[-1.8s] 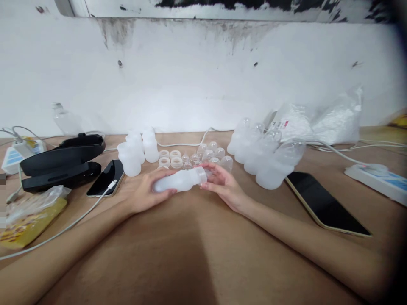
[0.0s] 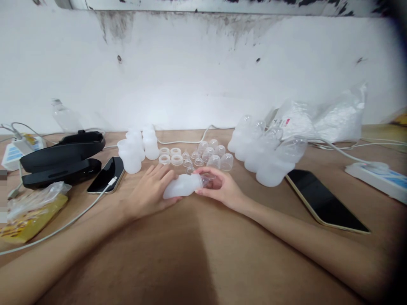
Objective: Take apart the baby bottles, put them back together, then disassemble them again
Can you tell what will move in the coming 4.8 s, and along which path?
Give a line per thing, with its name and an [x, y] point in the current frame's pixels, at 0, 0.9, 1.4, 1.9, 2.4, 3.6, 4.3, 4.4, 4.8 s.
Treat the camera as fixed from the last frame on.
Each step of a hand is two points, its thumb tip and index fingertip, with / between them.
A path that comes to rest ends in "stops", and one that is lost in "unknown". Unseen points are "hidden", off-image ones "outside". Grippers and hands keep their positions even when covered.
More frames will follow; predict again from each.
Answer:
frosted baby bottle body: [179, 186] [174, 191] [181, 192] [172, 178] [168, 174] [173, 183] [174, 185] [174, 186] [193, 168]
bottle collar with nipple: [199, 181] [196, 187] [198, 189] [189, 166] [185, 163] [190, 172] [192, 175] [193, 176] [217, 149]
clear dome cap: [226, 162] [226, 162] [226, 162] [226, 162] [231, 150] [206, 165] [201, 170] [201, 172] [228, 141]
left hand: [180, 196]/[176, 181] [177, 195]/[180, 181] [182, 200]/[179, 189] [179, 187]/[171, 174] [175, 180]/[171, 169] [178, 184]/[176, 180] [182, 190]/[178, 181] [183, 191]/[178, 182] [182, 193]/[180, 167]
right hand: [196, 191]/[194, 175] [195, 199]/[192, 180] [191, 188]/[191, 188] [227, 162]/[224, 148] [227, 152]/[227, 144] [213, 166]/[210, 156] [205, 177]/[200, 160] [204, 178]/[198, 163] [230, 147]/[222, 130]

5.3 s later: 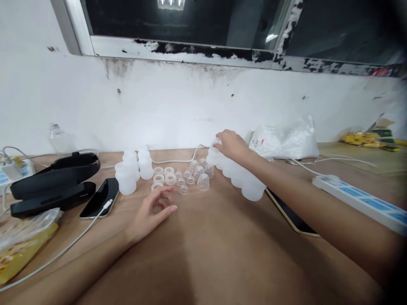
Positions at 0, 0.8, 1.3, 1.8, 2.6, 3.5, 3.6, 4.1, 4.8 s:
bottle collar with nipple: [213, 159] [219, 149] stops
translucent screw collar: [157, 187] [157, 187] [157, 187] [157, 187] [159, 189] [165, 197] [166, 198] [176, 200] [178, 205]
clear silicone nipple: [183, 188] [183, 188] [183, 188] [183, 188] [184, 188] [188, 196] [188, 196] [187, 195] [179, 204]
left hand: [175, 205]/[176, 190] [176, 206]/[176, 192] [179, 223]/[182, 197] unknown
right hand: [215, 144]/[215, 138] [218, 144]/[217, 141] [194, 181]/[189, 166] [190, 227]/[179, 208] [186, 191]/[187, 181] [193, 199]/[189, 193] [193, 199]/[189, 193] [191, 200]/[184, 192] [191, 210]/[181, 207]

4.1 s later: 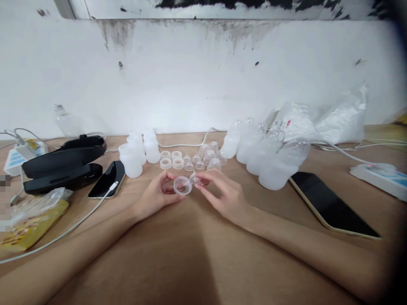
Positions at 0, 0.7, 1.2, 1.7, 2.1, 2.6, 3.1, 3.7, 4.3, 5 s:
translucent screw collar: [182, 186] [185, 191] [191, 193] [191, 198] [191, 202] [189, 192] [189, 195] [189, 194] [189, 199] [192, 186]
clear silicone nipple: [196, 180] [187, 190] [191, 192] [191, 199] [192, 204] [189, 189] [188, 189] [189, 192] [189, 198] [193, 185]
left hand: [184, 197]/[175, 183] [189, 203]/[181, 188] [188, 199]/[187, 190] [187, 198]/[187, 197] [188, 199]/[188, 199] [185, 196]/[184, 191] [184, 198]/[184, 197] [186, 194]/[184, 194] [185, 195]/[183, 198] [175, 187]/[175, 171]
right hand: [200, 186]/[193, 178] [199, 197]/[189, 193] [193, 191]/[190, 185] [193, 193]/[188, 192] [192, 195]/[191, 199] [193, 196]/[189, 188] [194, 200]/[193, 192] [194, 194]/[192, 191] [193, 197]/[192, 196] [193, 188]/[187, 177]

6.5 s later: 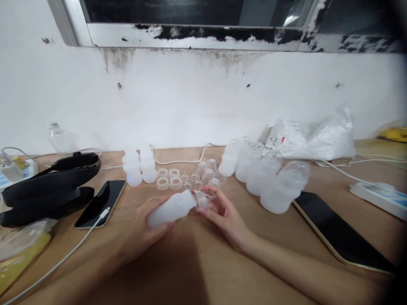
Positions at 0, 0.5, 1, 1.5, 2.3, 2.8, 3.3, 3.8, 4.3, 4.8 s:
translucent screw collar: [200, 201] [201, 216] [201, 212] [203, 212] [203, 210] [203, 211] [204, 214] [203, 217] [196, 193] [187, 183]
clear silicone nipple: [207, 201] [210, 215] [210, 213] [211, 212] [212, 209] [212, 211] [213, 214] [212, 217] [205, 190] [195, 178]
frosted baby bottle body: [170, 210] [171, 217] [172, 216] [176, 214] [176, 208] [176, 209] [177, 213] [178, 217] [170, 203] [164, 196]
left hand: [172, 222]/[174, 198] [168, 214]/[165, 210] [172, 224]/[168, 208] [174, 227]/[174, 204] [160, 214]/[164, 194] [163, 220]/[163, 194] [159, 222]/[165, 203] [153, 222]/[166, 222] [163, 221]/[156, 200] [160, 212]/[153, 201]
right hand: [200, 209]/[201, 191] [201, 228]/[192, 205] [198, 226]/[191, 202] [198, 223]/[194, 202] [200, 223]/[196, 200] [200, 224]/[196, 201] [200, 226]/[194, 202] [201, 221]/[191, 208] [217, 189]/[211, 179] [217, 188]/[214, 184]

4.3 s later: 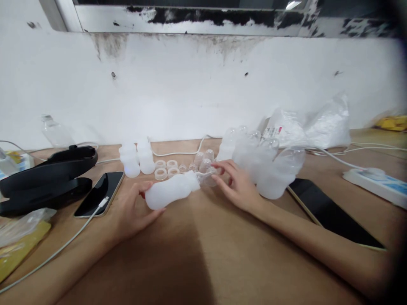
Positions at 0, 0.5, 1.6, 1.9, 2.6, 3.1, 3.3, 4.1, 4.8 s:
translucent screw collar: [193, 180] [184, 170] [197, 186] [197, 197] [199, 211] [199, 209] [205, 193] [240, 148] [240, 146]
clear silicone nipple: [202, 177] [192, 166] [205, 184] [205, 193] [208, 205] [208, 203] [214, 186] hidden hidden
frosted baby bottle body: [169, 191] [162, 185] [171, 195] [173, 214] [174, 230] [177, 235] [185, 210] [236, 163] [235, 163]
clear dome cap: [211, 176] [210, 179] [207, 184] [208, 192] [209, 204] [209, 202] [216, 185] [243, 138] [243, 135]
left hand: [161, 207]/[154, 187] [158, 198]/[151, 188] [161, 207]/[161, 191] unknown
right hand: [214, 176]/[209, 167] [214, 175]/[211, 172] [205, 193]/[203, 177] [204, 205]/[199, 183] [203, 217]/[198, 198] [203, 219]/[197, 198] [210, 206]/[200, 182] [242, 152]/[239, 139] [208, 193]/[197, 170]

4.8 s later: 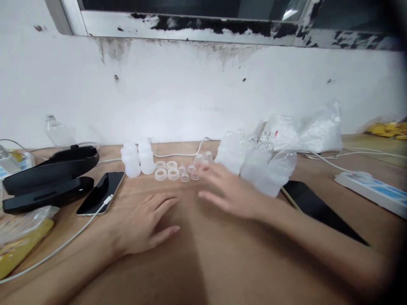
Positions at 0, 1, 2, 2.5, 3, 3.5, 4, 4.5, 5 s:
translucent screw collar: [173, 175] [173, 175] [173, 211] [176, 198] [181, 203] [180, 203] [188, 200] [188, 200] [186, 206]
clear silicone nipple: [195, 175] [195, 175] [195, 202] [193, 195] [194, 195] [182, 202] [188, 200] [188, 200] [186, 209]
left hand: [175, 228]/[180, 202] [173, 243]/[183, 207] [178, 216]/[182, 208] [178, 207]/[174, 191] [181, 213]/[180, 191] [181, 212]/[180, 192] [186, 210]/[185, 188] [186, 204]/[187, 200] [182, 205]/[182, 208]
right hand: [206, 193]/[196, 172] [194, 239]/[182, 209] [196, 209]/[193, 202] [198, 201]/[190, 191] [201, 199]/[190, 189] [193, 214]/[177, 204] [189, 192]/[186, 192] [190, 196]/[187, 191] [187, 201]/[185, 206]

